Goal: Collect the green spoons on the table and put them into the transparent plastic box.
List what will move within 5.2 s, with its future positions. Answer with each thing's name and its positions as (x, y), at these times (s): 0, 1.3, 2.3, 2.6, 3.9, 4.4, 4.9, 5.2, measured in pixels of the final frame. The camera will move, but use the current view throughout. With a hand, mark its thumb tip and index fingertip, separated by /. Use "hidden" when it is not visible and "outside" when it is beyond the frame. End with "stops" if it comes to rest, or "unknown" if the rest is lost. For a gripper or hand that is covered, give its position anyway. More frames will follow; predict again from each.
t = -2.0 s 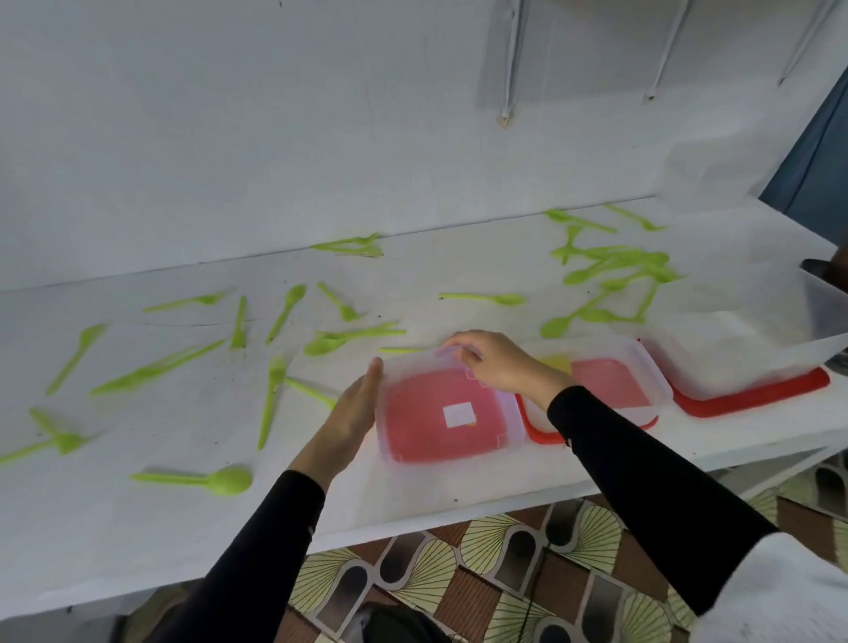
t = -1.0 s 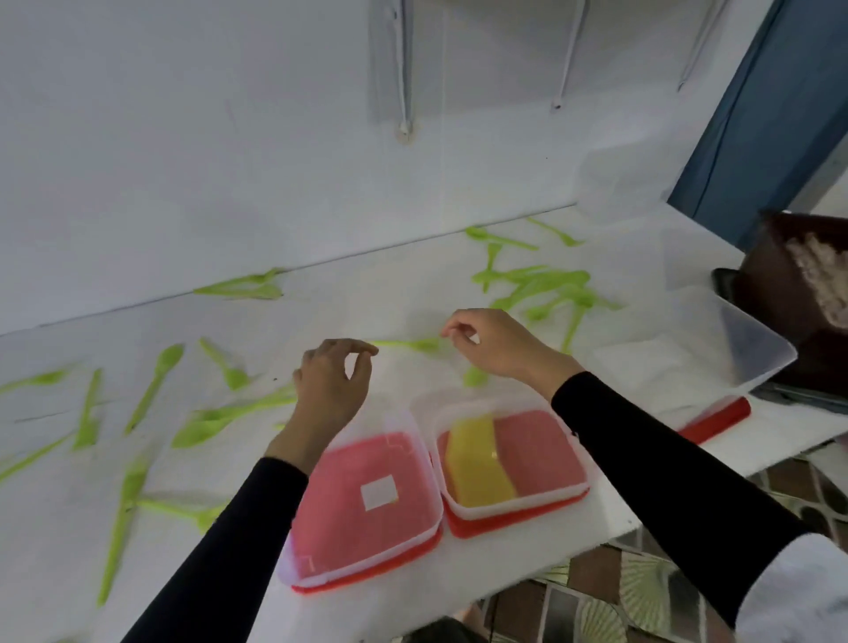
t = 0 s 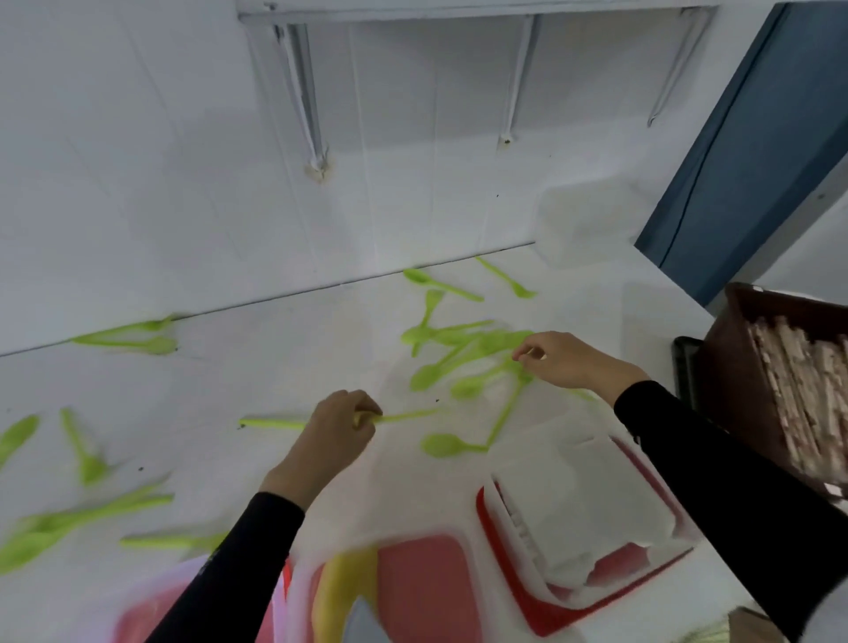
bunch of green plastic spoons: hidden (438, 408) (443, 329) (453, 334) (476, 272) (494, 302) (487, 307) (493, 314)
green plastic spoon: (537, 355) (538, 307) (572, 312) (573, 282) (574, 289) (564, 294) (565, 298) (571, 306)
left hand: (364, 422)/(376, 411) (449, 412)/(424, 412) (471, 328)/(443, 344) (480, 325)/(451, 352) (512, 257)/(487, 278) (482, 285)/(484, 274) (461, 277)/(471, 269) (487, 278)/(496, 283)
right hand: (524, 358)/(514, 361) (542, 312)/(522, 300) (526, 320)/(525, 316) (537, 266)/(537, 267) (522, 281)/(524, 298) (514, 296)/(523, 306) (534, 279)/(533, 282) (514, 285)/(519, 301)

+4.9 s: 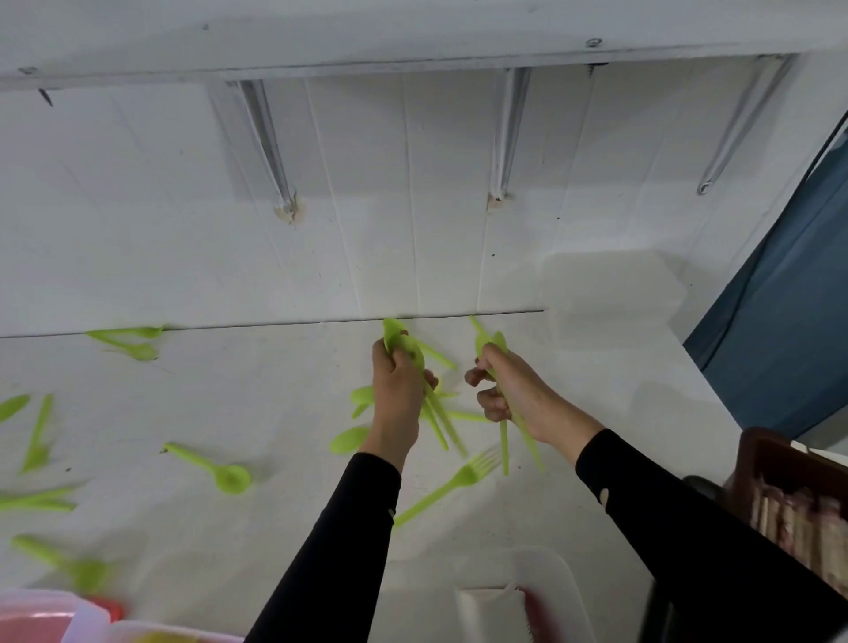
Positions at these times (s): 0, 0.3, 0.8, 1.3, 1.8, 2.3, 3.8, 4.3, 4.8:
bunch of green plastic spoons: (420, 384) (432, 393) (417, 394) (433, 401) (334, 378) (337, 415) (369, 387) (371, 396) (388, 389)
left hand: (396, 346)/(411, 339) (433, 350)/(445, 357) (404, 346)/(418, 350) (425, 342)/(437, 365) (361, 335)/(350, 352) (368, 439)/(325, 423) (356, 321)/(348, 318) (360, 338)/(366, 326) (401, 319)/(392, 319)
right hand: (479, 363)/(479, 367) (444, 369)/(451, 387) (482, 360)/(452, 368) (451, 360)/(446, 373) (435, 381)/(449, 373) (432, 357)/(416, 350) (408, 323)/(406, 331) (410, 340)/(412, 347) (393, 334)/(403, 344)

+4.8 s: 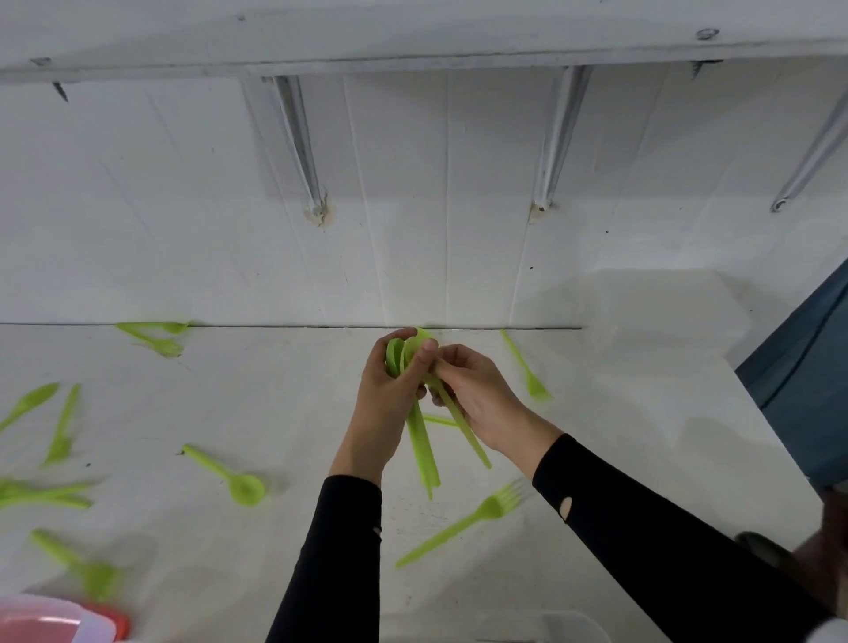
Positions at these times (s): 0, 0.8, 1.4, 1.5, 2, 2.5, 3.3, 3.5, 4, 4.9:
bunch of green plastic spoons: (413, 411) (367, 384) (377, 405) (375, 405) (312, 464) (194, 541) outside outside outside outside
green plastic spoon: (427, 350) (427, 350) (451, 369) (446, 389) (319, 522) outside hidden hidden hidden hidden
green plastic spoon: (228, 477) (228, 477) (228, 477) (228, 477) (228, 477) (228, 477) (228, 477) (228, 477) (228, 477) (179, 434)
left hand: (432, 337)/(421, 334) (398, 388)/(371, 391) (385, 407)/(364, 402) (385, 417)/(363, 405) (331, 391)/(336, 390) (143, 427)/(161, 453) outside outside outside outside
right hand: (421, 351)/(432, 362) (463, 385)/(454, 363) (472, 400)/(463, 396) (459, 411)/(450, 404) (384, 469)/(366, 458) (277, 483)/(242, 452) outside outside outside (192, 434)/(185, 433)

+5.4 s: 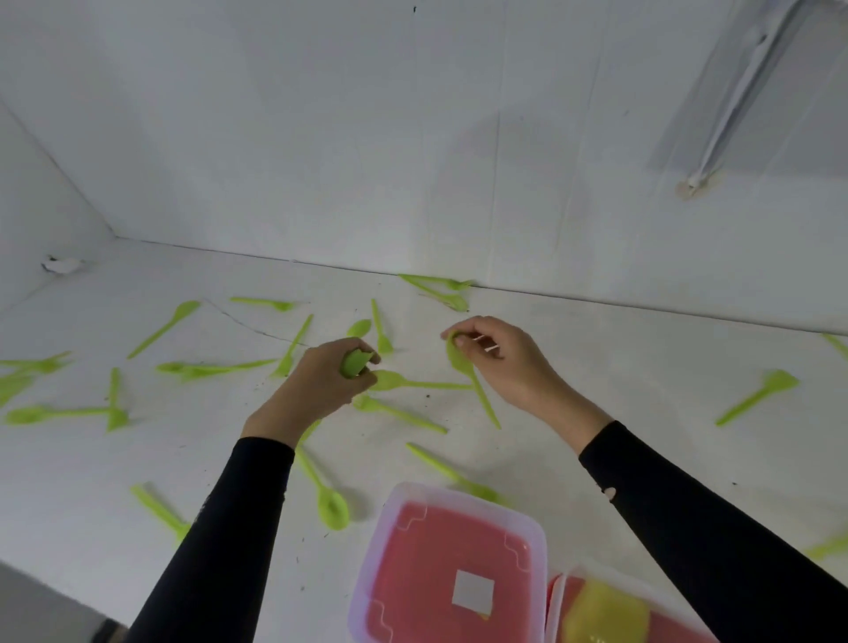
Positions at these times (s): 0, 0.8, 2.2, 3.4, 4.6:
bunch of green plastic spoons: (352, 365) (364, 360) (197, 519) (106, 422) outside
green plastic spoon: (470, 375) (412, 346) hidden hidden hidden
green plastic spoon: (162, 512) (162, 512) (200, 531) hidden hidden
green plastic spoon: (323, 491) (323, 491) (259, 390) hidden hidden
green plastic spoon: (355, 333) (355, 333) (355, 333) (276, 304) hidden
green plastic spoon: (50, 412) (50, 412) (50, 412) (50, 412) (27, 418)
left hand: (372, 378)/(375, 366) (360, 306)/(356, 304) (189, 537)/(218, 503) (99, 374)/(99, 357) outside
right hand: (458, 339)/(444, 338) (490, 385)/(480, 392) (264, 401)/(250, 378) (274, 312)/(285, 308) outside

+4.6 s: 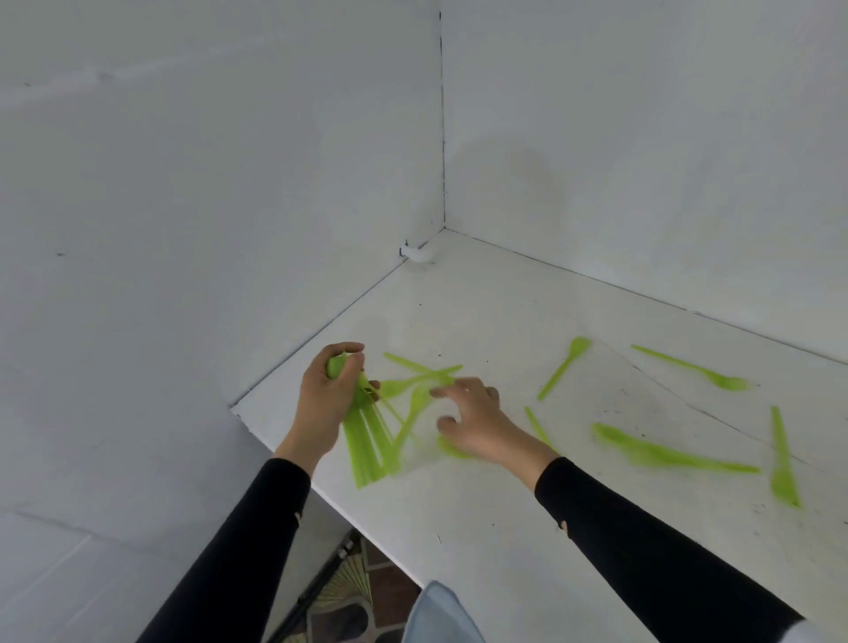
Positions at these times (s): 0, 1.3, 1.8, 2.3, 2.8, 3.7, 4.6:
bunch of green plastic spoons: (360, 422) (469, 349) (540, 377) (593, 372) (536, 380) outside outside
green plastic spoon: (454, 447) (529, 336) (558, 357) hidden hidden hidden hidden
left hand: (363, 353)/(366, 351) (516, 298)/(497, 290) (569, 313)/(546, 310) (619, 308)/(612, 301) (562, 321)/(550, 315) outside outside
right hand: (441, 415)/(431, 385) (513, 343)/(523, 320) (563, 363)/(564, 328) (617, 298)/(583, 303) (608, 434)/(607, 430) outside outside

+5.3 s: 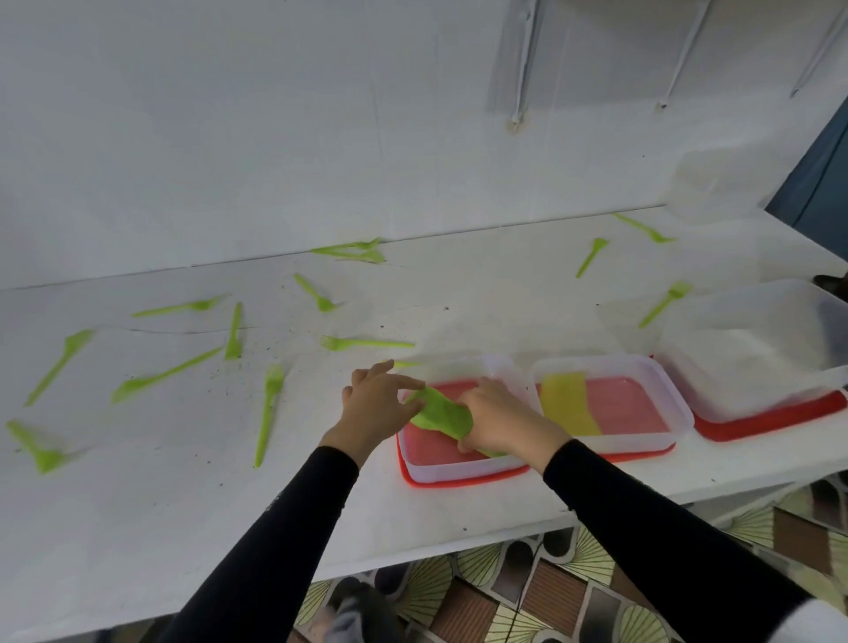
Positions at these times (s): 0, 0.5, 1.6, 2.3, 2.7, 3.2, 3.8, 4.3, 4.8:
bunch of green plastic spoons: (444, 416) (467, 426) stops
green plastic fork: (591, 256) (591, 256) (595, 248) (613, 214) (605, 194) (521, 265) (360, 348) (229, 418) (275, 374)
green plastic fork: (665, 304) (665, 304) (648, 319) (690, 260) (686, 206) (617, 227) (374, 330) (234, 413) hidden
green plastic fork: (644, 228) (644, 228) (644, 228) (634, 240) (615, 203) (527, 272) (365, 340) (235, 418) hidden
left hand: (425, 397)/(425, 377) (447, 340)/(452, 337) (610, 246)/(602, 239) (629, 204)/(628, 208) (613, 189)/(629, 169) (543, 205)/(534, 210) (318, 265)/(353, 270) (244, 321)/(237, 352) (291, 378)/(265, 377)
right hand: (457, 448)/(462, 415) (458, 402)/(464, 373) (672, 289)/(678, 287) (666, 236)/(673, 238) (640, 175)/(639, 180) (566, 177)/(559, 195) (349, 274)/(345, 281) (367, 346)/(364, 336) (420, 356)/(417, 357)

